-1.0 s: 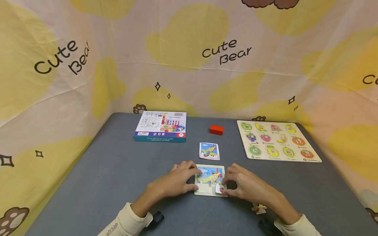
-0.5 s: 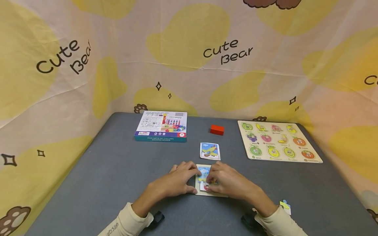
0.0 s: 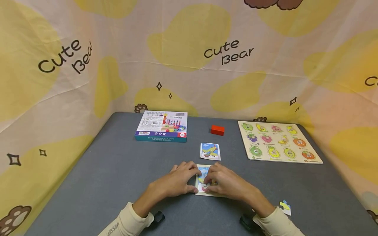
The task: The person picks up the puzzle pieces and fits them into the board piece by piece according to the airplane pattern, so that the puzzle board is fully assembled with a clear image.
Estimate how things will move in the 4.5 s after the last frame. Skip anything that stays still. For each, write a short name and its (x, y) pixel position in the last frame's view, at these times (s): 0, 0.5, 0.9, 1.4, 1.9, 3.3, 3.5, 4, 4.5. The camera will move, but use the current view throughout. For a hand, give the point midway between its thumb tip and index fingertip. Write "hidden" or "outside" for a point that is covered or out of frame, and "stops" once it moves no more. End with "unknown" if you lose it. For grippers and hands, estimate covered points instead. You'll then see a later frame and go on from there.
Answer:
yellow, red and white jigsaw piece: (259, 210) (259, 210) (259, 210) (259, 210) (259, 209) (242, 195) (233, 191) (216, 187) (211, 189)
right hand: (203, 189) (201, 190) (208, 192) (234, 197) (256, 206) (242, 200) (233, 194) (217, 188) (213, 191)

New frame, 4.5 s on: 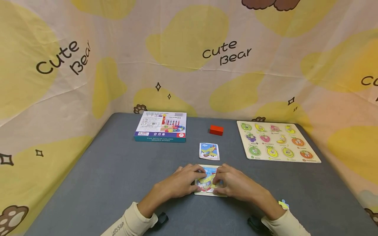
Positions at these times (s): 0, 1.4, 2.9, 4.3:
yellow, blue and white jigsaw piece: (284, 205) (284, 205) (284, 206) (262, 192)
left hand: (203, 183) (205, 190) (205, 190) unknown
right hand: (212, 190) (212, 190) (281, 206) (261, 196)

